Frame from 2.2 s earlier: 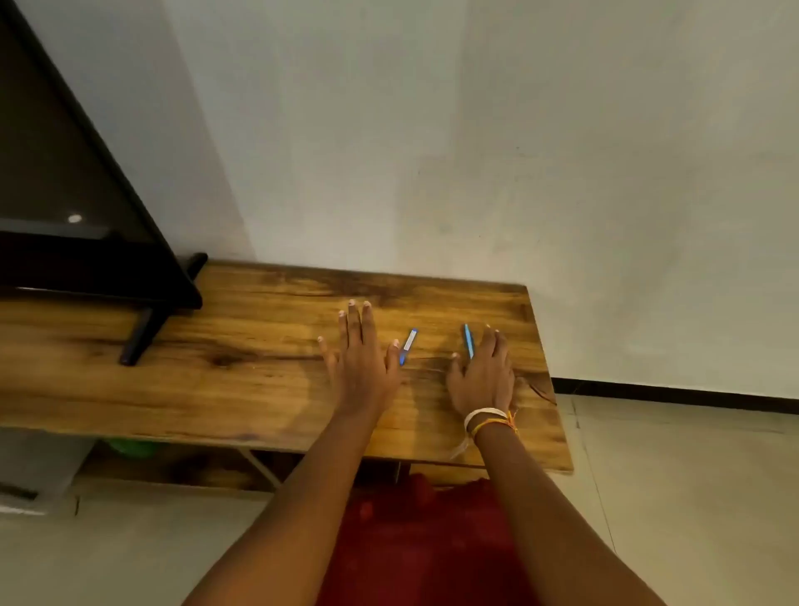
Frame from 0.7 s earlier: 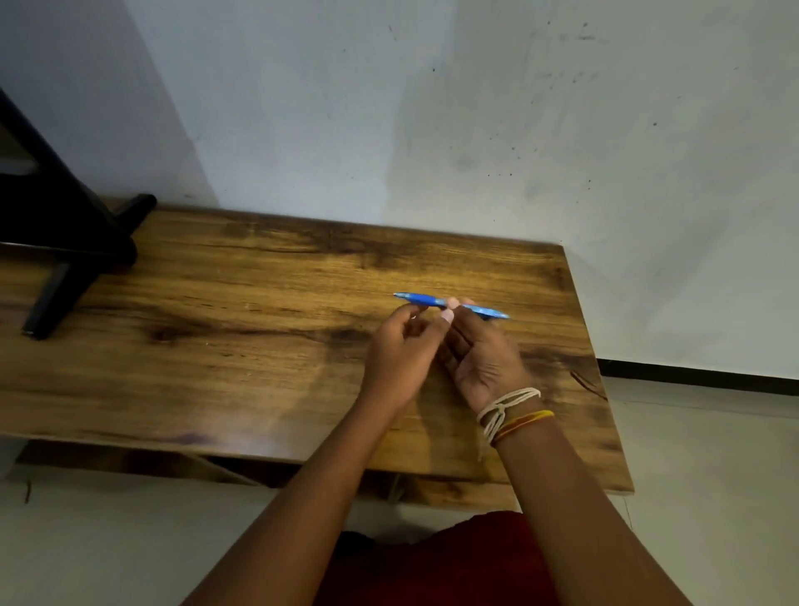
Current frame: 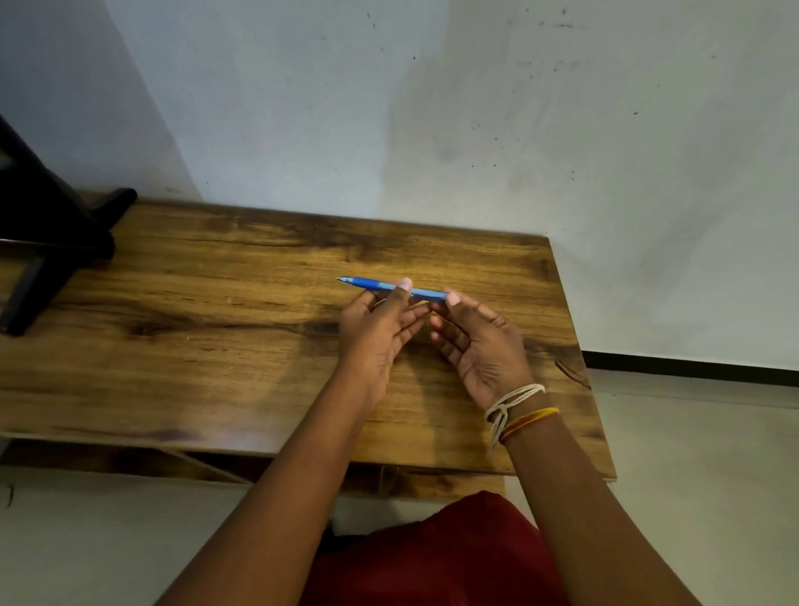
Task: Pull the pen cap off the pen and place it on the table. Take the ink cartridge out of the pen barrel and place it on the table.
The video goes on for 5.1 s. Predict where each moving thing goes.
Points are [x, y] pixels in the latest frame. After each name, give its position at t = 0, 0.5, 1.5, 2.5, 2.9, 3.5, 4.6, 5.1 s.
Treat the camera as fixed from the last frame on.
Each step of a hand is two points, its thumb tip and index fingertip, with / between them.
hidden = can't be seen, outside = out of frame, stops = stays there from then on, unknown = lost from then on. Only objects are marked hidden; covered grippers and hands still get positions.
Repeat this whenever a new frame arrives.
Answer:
blue mechanical pencil: [397, 289] [401, 296] [402, 293] [399, 287] [415, 295] [415, 299] [468, 296] [459, 299]
tiny white pencil eraser: hidden [460, 301] [459, 306] [522, 324] [544, 330] hidden [539, 333] [539, 333]
pencil lead case with white label: hidden hidden hidden hidden hidden hidden [406, 304] [364, 298]
left hand: [406, 284]/[408, 284] [409, 287]/[412, 287] [413, 284]/[415, 287] [410, 281]/[413, 286] [425, 286]/[428, 290] [422, 293]/[421, 292] [395, 314]/[391, 318] [365, 325]/[371, 316]
right hand: [446, 298]/[440, 293] [467, 299]/[461, 297] [517, 301]/[532, 290] [515, 303]/[514, 304] [547, 324]/[549, 324] [516, 313]/[512, 301] [450, 309]/[467, 298] [374, 314]/[362, 285]

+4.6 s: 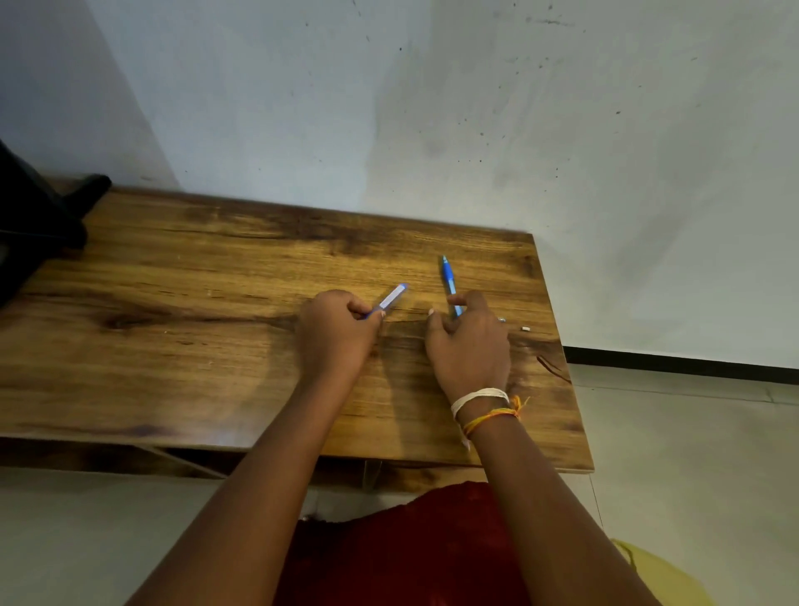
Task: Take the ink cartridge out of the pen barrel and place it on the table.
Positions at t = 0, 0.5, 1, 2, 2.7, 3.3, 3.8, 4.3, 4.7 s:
pencil lead case with white label: [391, 299] [347, 293] [313, 281] [296, 291] [313, 282] [313, 279] [303, 284] [320, 315] [327, 320]
thin pencil lead: hidden hidden hidden hidden hidden hidden [344, 302] [396, 301] [413, 304]
left hand: [379, 308]/[375, 313] [349, 320]/[355, 310] [337, 296]/[338, 299] [313, 285]/[321, 292] [329, 279]/[326, 279] [328, 278]/[326, 277] [316, 279]/[314, 281] [329, 296]/[325, 316] [338, 302]/[323, 298]
right hand: [434, 304]/[452, 294] [359, 308]/[347, 279] [343, 304]/[340, 299] [367, 319]/[370, 314] [360, 293]/[340, 293] [346, 309]/[341, 299] [357, 309]/[358, 297] [410, 301]/[405, 292] [432, 303]/[427, 295]

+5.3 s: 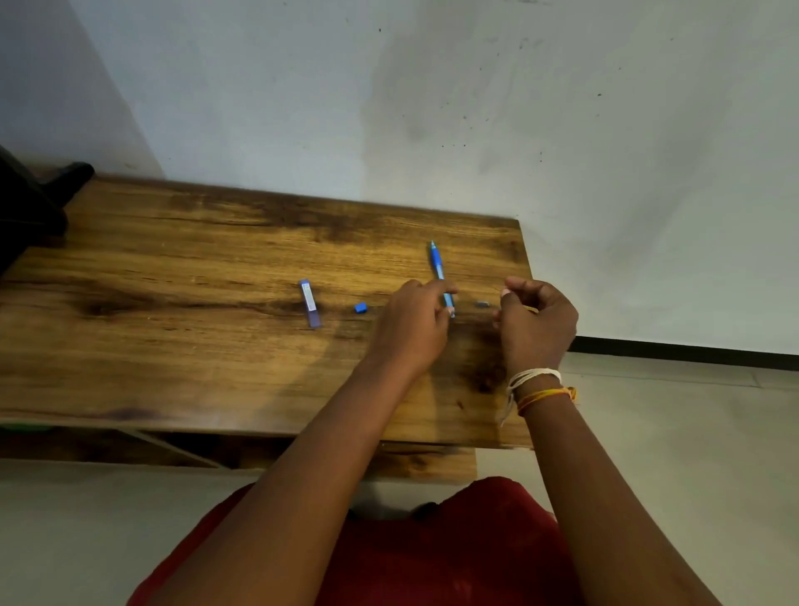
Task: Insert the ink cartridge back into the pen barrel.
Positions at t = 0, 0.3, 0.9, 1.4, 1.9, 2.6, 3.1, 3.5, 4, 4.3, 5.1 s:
blue mechanical pencil: [442, 279] [442, 277] [438, 285] [398, 258] [362, 249] [358, 252] [358, 253] [373, 257] [391, 256] [403, 256] [401, 256]
tiny white pencil eraser: [510, 312] [510, 312] [510, 312] [510, 312] [510, 312] [510, 312] [510, 312] [510, 312] [510, 312] [510, 312] [480, 283]
left hand: [451, 303]/[455, 282] [470, 313]/[456, 295] [440, 303]/[428, 314] [423, 273]/[430, 279] [392, 248]/[403, 258] [376, 244]/[390, 257] [381, 247]/[391, 260] [390, 250]/[398, 261] [399, 248]/[407, 262] [418, 255]/[430, 263] [421, 258]/[430, 265]
right hand: [507, 291]/[506, 279] [537, 294]/[535, 282] [523, 296]/[520, 285] [487, 279]/[484, 270] [456, 257]/[458, 242] [423, 258]/[445, 228] [410, 260]/[437, 218] [414, 263]/[437, 209] [480, 272]/[487, 242] [505, 311]/[521, 302] [487, 280]/[483, 282]

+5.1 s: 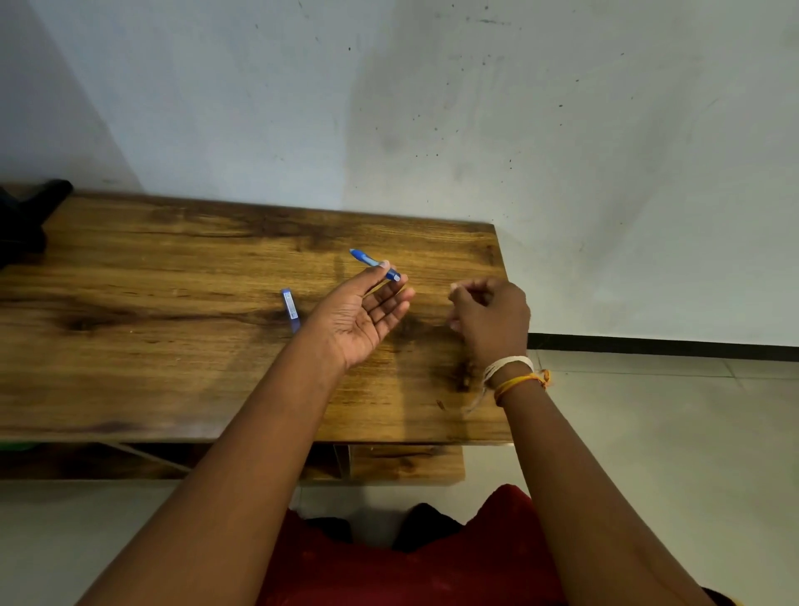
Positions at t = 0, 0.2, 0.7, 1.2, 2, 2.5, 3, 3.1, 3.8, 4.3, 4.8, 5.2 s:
blue mechanical pencil: [375, 264] [366, 265] [367, 269] [367, 268] [367, 264] [362, 266] [352, 269] [352, 273] [354, 275] [359, 278] [362, 269] [374, 265]
small translucent blue pencil end cap: [459, 306] [459, 306] [459, 306] [459, 306] [459, 306] [459, 306] [438, 297] [411, 298] [410, 291] [414, 295] hidden hidden
tiny white pencil eraser: [452, 287] [414, 283] [404, 281] [406, 291] [414, 296] [404, 295] [395, 291] [397, 288] hidden hidden hidden hidden
left hand: [393, 266]/[402, 272] [389, 266]/[396, 270] [393, 268]/[398, 273] [396, 274]/[397, 278] [404, 284]/[398, 284] [393, 277]/[394, 282] [384, 275]/[385, 279] [388, 276]/[389, 281] [391, 277]/[390, 280] [398, 283]/[396, 284] [401, 282]/[400, 277] [398, 266]/[401, 267]
right hand: [458, 284]/[455, 286] [418, 281]/[414, 276] [410, 280]/[407, 270] [410, 289]/[406, 285] [419, 299]/[417, 287] [462, 312]/[472, 290] [439, 292]/[442, 293] [413, 298]/[417, 297] [409, 295]/[412, 286] [415, 298]/[413, 286] [415, 294]/[414, 287] [419, 282]/[419, 275]

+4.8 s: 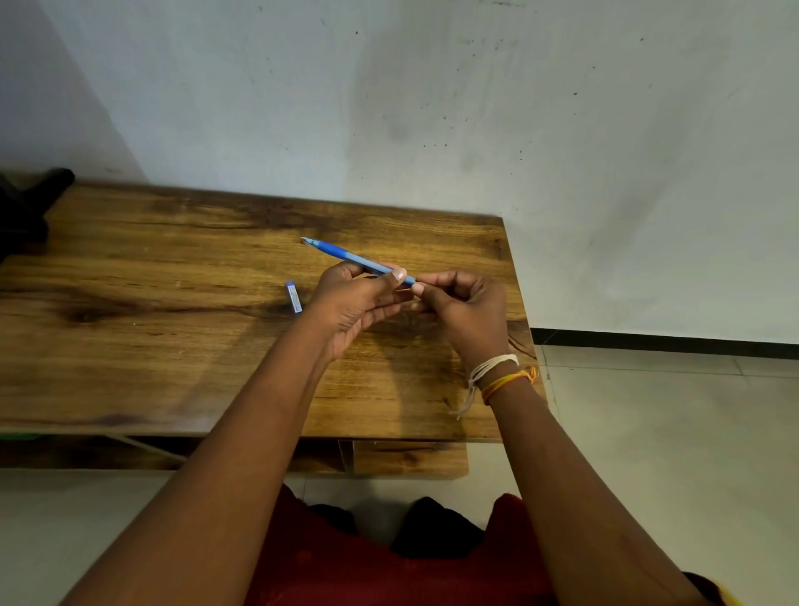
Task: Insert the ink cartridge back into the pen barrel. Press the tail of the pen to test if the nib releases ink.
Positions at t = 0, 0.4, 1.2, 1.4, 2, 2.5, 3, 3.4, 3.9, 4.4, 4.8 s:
blue mechanical pencil: [363, 261] [376, 257] [437, 252] [452, 247] [441, 261] [445, 260] [443, 261] [444, 259] [442, 263] stops
small translucent blue pencil end cap: hidden hidden [479, 230] [478, 215] [455, 206] [457, 209] [455, 207] [459, 208] [457, 210] [461, 210] [465, 212]
left hand: [404, 274]/[402, 269] [400, 258]/[403, 259] [413, 278]/[424, 291] [407, 279]/[419, 294] [377, 273]/[394, 283] [380, 275]/[397, 285] [379, 276]/[397, 286] [381, 277]/[399, 286] [383, 278]/[400, 288] [390, 284]/[407, 297] [392, 286]/[411, 299]
right hand: [418, 286]/[417, 280] [422, 274]/[422, 267] [443, 248]/[439, 236] [453, 238]/[455, 226] [438, 249]/[466, 190] [443, 249]/[455, 198] [443, 249]/[455, 193] [445, 250]/[458, 195] [447, 250]/[457, 196] [445, 247]/[458, 199] [443, 245]/[461, 203]

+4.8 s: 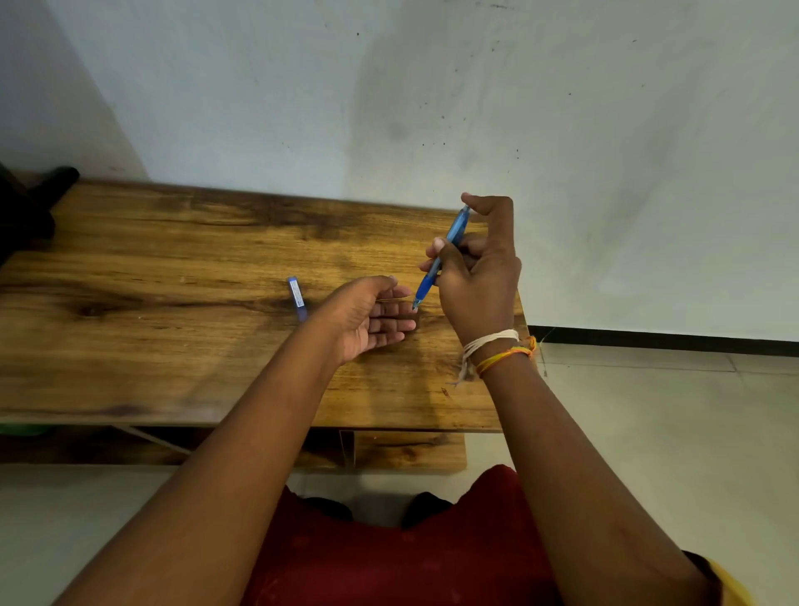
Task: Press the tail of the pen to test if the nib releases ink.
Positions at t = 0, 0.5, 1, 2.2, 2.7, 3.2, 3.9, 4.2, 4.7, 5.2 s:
small translucent blue pencil end cap: [467, 210] [470, 206] [466, 205] [481, 210] [482, 211] [489, 213] [486, 213] [485, 216] [495, 217] [499, 227]
right hand: [445, 242]/[463, 201] [446, 241]/[464, 198] [442, 243]/[467, 192] [453, 244]/[478, 203] [450, 242]/[479, 204] [455, 237]/[486, 207] [451, 238]/[482, 208] [454, 239]/[481, 211] [461, 238]/[492, 212] [463, 243]/[482, 222]

